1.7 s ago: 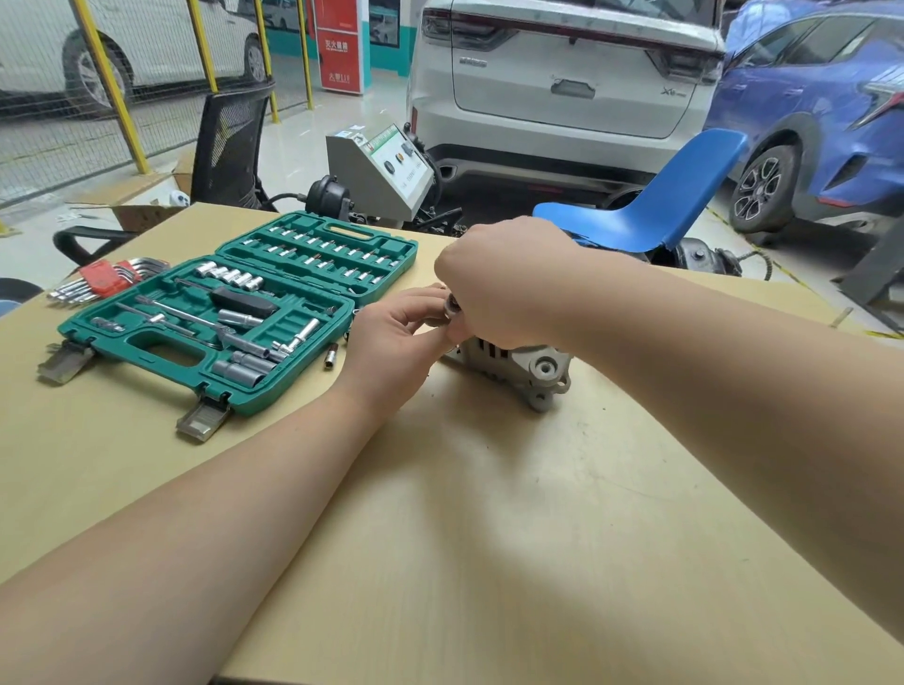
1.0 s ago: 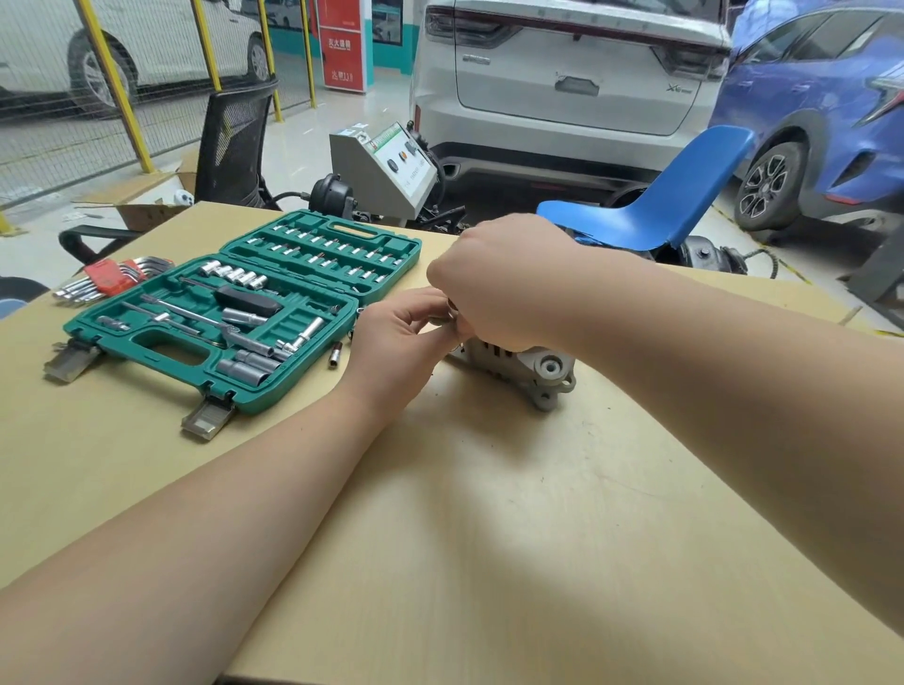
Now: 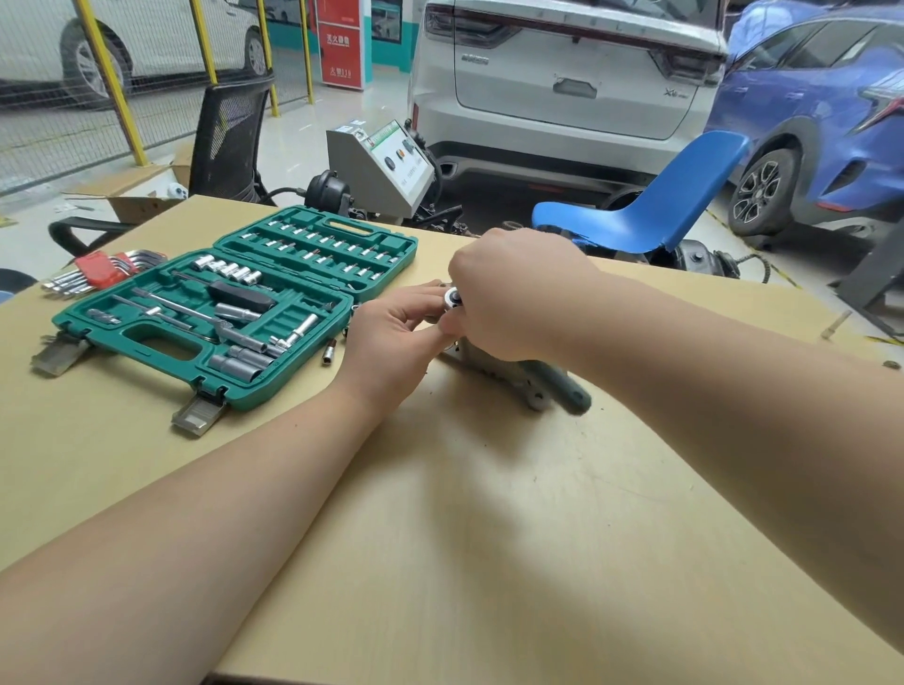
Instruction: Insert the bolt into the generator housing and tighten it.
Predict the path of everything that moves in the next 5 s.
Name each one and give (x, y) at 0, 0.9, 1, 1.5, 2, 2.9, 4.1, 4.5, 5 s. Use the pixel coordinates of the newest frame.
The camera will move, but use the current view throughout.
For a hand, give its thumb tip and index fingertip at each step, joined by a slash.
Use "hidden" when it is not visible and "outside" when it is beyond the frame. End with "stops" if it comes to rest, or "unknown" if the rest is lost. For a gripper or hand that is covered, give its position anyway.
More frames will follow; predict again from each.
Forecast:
small ratchet wrench with black handle: (531, 364) (527, 350) (484, 371) (452, 302) stops

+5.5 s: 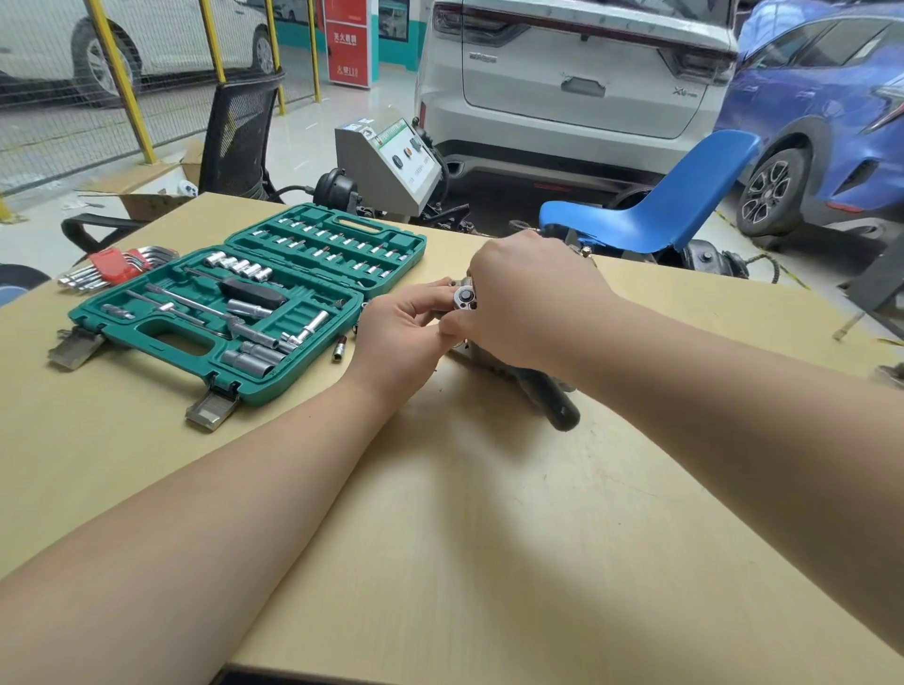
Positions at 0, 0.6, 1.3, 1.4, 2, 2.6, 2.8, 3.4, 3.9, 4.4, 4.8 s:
small ratchet wrench with black handle: (523, 373) (504, 368) (463, 294) (465, 291) (459, 299) (462, 294) (489, 370) (462, 297) (462, 298) (497, 368) (508, 363)
right hand: (446, 312)/(487, 293) (452, 304)/(483, 294) (479, 291)/(493, 282) (469, 290)/(495, 283) (462, 299)/(486, 291) (478, 289)/(488, 279) (445, 300)/(485, 286) (476, 292)/(488, 282) (467, 294)/(484, 283) (442, 293)/(485, 285) (451, 292)/(487, 288)

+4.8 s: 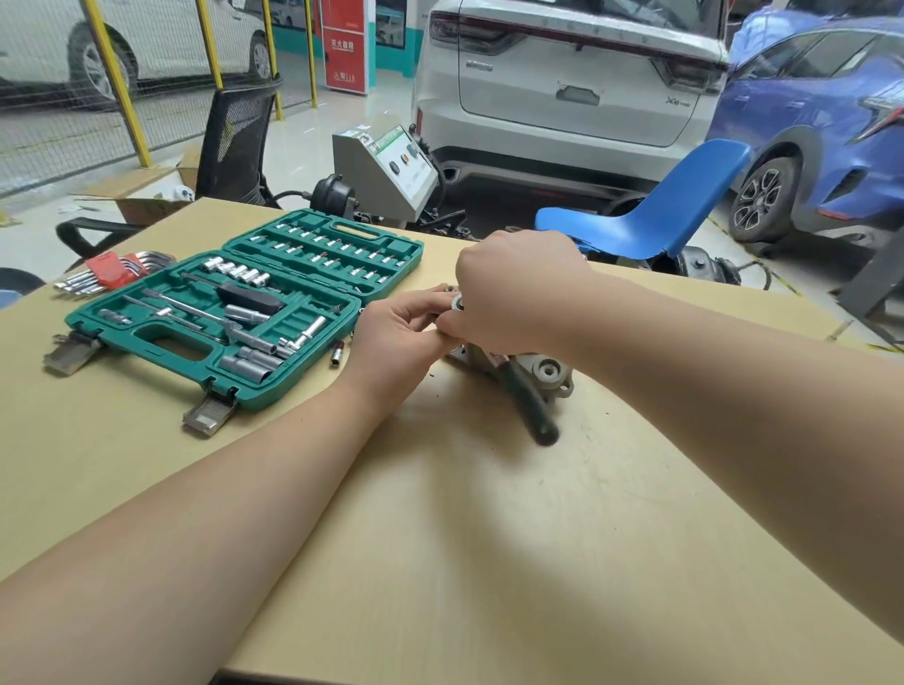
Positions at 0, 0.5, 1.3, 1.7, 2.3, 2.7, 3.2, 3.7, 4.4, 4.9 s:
small ratchet wrench with black handle: (504, 369) (456, 385) (493, 372) (522, 381) (507, 381) (502, 373) (509, 364) (455, 304) (457, 309) (505, 369)
right hand: (448, 299)/(484, 295) (431, 303)/(485, 301) (436, 304)/(486, 304) (444, 302)/(468, 292) (458, 300)/(469, 295) (454, 300)/(474, 304) (453, 301)/(466, 297) (460, 304)/(474, 297) (468, 300)/(469, 290) (452, 306)/(460, 298)

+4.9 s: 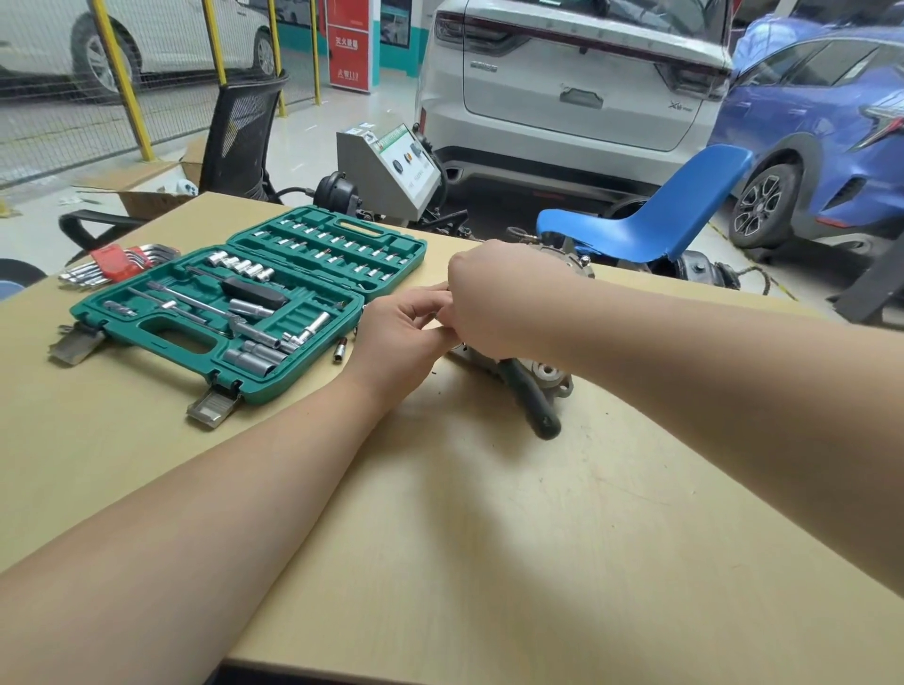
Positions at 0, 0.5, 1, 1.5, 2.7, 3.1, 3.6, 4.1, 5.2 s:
small ratchet wrench with black handle: (507, 367) (510, 370) (514, 362) (512, 364) (457, 310) (457, 314) (536, 347) (491, 372) (565, 365)
left hand: (460, 338)/(471, 310) (463, 332)/(470, 311) (460, 330)/(466, 307) (462, 329)/(467, 309) (471, 326)/(473, 311) (470, 325)/(470, 310) (468, 327)/(466, 305) (461, 331)/(466, 309) (520, 365)/(514, 359)
right hand: (456, 304)/(464, 296) (455, 302)/(466, 296) (459, 301)/(467, 295) (456, 302)/(469, 295) (463, 300)/(458, 287) (466, 305)/(453, 292) (462, 300)/(475, 285) (443, 302)/(474, 297) (541, 380)/(553, 394)

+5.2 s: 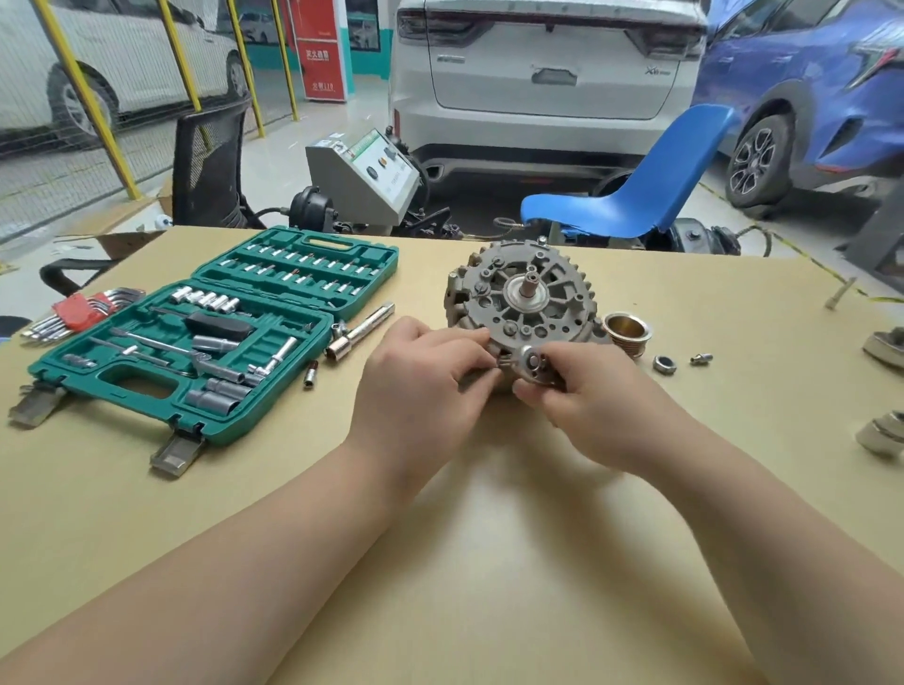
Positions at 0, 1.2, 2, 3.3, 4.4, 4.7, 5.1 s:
small ratchet wrench with black handle: (540, 366) (602, 417) (572, 443) (559, 355) (600, 436) (539, 342) (541, 343)
left hand: (494, 371)/(487, 365) (519, 371)/(509, 313) (522, 366)/(509, 328) (534, 359)/(524, 347) (531, 360)/(517, 353) (532, 360)/(523, 354) (531, 361)/(524, 350)
right hand: (518, 383)/(529, 398) (559, 361)/(567, 375) (535, 362)/(555, 376) (585, 357)/(559, 341) (519, 358)/(564, 352) (530, 359)/(561, 348) (520, 361)/(559, 346)

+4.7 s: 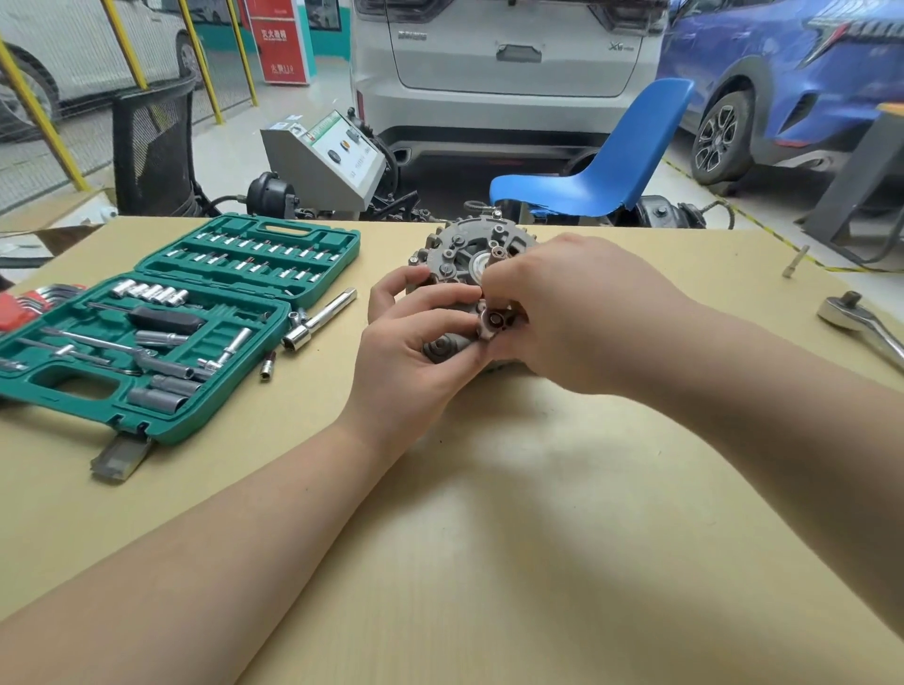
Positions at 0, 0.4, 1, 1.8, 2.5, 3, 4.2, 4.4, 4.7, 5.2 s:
right hand: (488, 337)/(517, 323) (477, 340)/(514, 321) (487, 341)/(500, 322) (479, 338)/(503, 321) (475, 334)/(507, 325) (484, 338)/(497, 323) (475, 332)/(500, 320) (479, 338)/(502, 318) (478, 338)/(493, 318) (464, 337)/(501, 324)

